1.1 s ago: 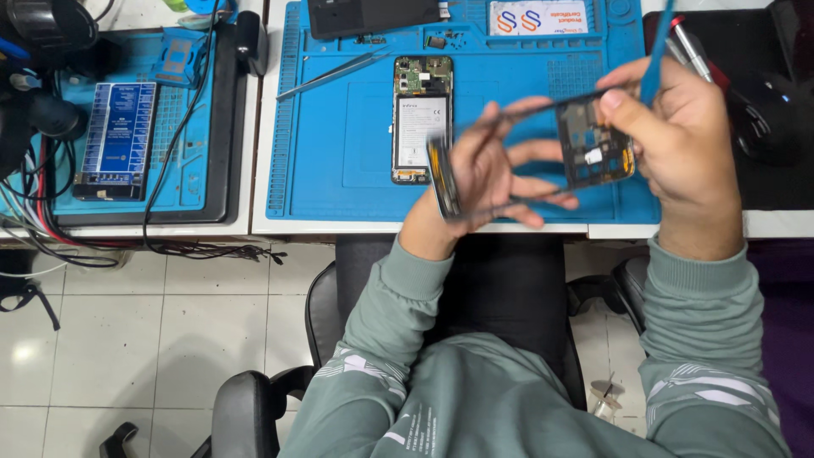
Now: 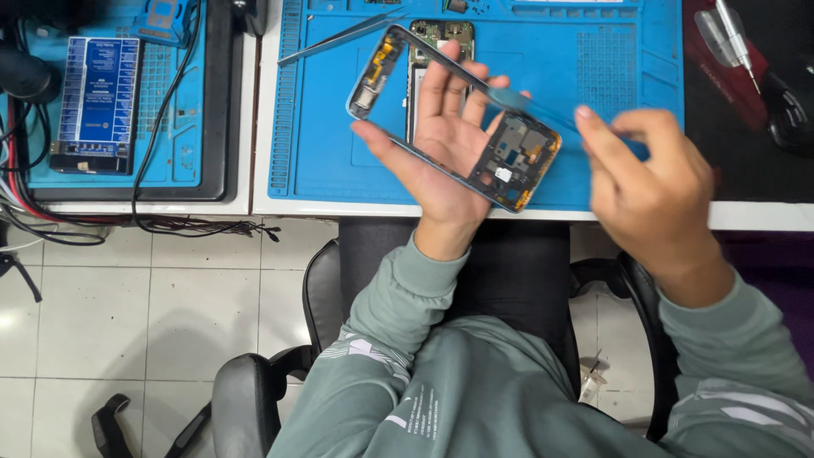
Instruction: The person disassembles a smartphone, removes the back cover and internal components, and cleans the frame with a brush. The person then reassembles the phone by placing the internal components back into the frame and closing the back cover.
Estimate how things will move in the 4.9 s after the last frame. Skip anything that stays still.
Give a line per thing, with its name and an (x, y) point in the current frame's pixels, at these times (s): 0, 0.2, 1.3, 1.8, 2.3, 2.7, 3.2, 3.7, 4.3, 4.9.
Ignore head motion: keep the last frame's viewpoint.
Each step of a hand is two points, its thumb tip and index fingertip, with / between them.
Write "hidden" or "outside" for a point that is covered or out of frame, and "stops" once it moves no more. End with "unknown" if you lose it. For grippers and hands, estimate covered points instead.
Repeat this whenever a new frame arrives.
dark smartphone mid-frame: (455, 118) (433, 122) (445, 125) (484, 137) (487, 148) (493, 144) (492, 141) (442, 124) (406, 125) (416, 126)
blue toothbrush: (572, 123) (559, 124) (572, 137) (548, 87) (542, 76) (567, 100) (564, 111) (576, 143) (557, 220) (558, 234)
left hand: (351, 129)/(454, 49) (335, 136)/(429, 53) (351, 125)/(415, 46) (394, 122)/(465, 56) (397, 121)/(470, 56) (404, 122)/(477, 56) (403, 123)/(473, 55) (347, 140)/(406, 58) (302, 156)/(353, 60) (306, 150)/(364, 53)
right hand: (597, 140)/(575, 110) (603, 151)/(570, 114) (611, 160)/(578, 128) (594, 129)/(562, 90) (588, 115)/(559, 82) (608, 133)/(577, 100) (607, 138)/(577, 106) (610, 166)/(582, 137) (607, 217)/(572, 195) (608, 228)/(578, 205)

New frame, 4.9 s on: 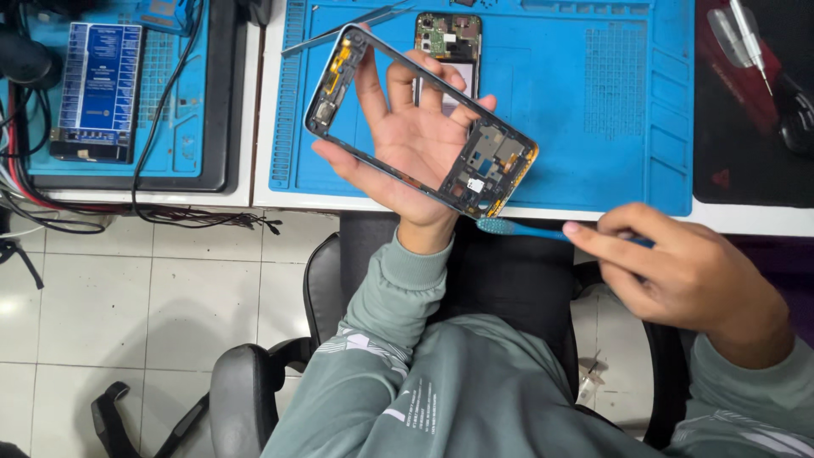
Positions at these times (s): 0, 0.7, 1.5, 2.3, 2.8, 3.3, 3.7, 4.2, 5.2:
dark smartphone mid-frame: (421, 123) (433, 126) (443, 125) (517, 151) (458, 125) (483, 129) (471, 131) (425, 119) (415, 121)
blue toothbrush: (562, 235) (593, 159) (599, 163) (576, 37) (585, 134) (588, 152) (557, 117) (672, 157) (611, 163)
left hand: (308, 146)/(369, 48) (319, 144)/(390, 48) (335, 132)/(411, 43) (424, 139)/(513, 77) (357, 129)/(439, 48) (386, 129)/(466, 51) (376, 134)/(449, 62) (319, 135)/(388, 45) (313, 151)/(370, 55)
right hand: (613, 230)/(584, 207) (602, 202)/(579, 176) (617, 202)/(603, 179) (600, 81)/(588, 46) (617, 147)/(601, 122) (604, 164)/(594, 140) (580, 137)/(570, 110) (678, 184)/(672, 158) (625, 184)/(616, 157)

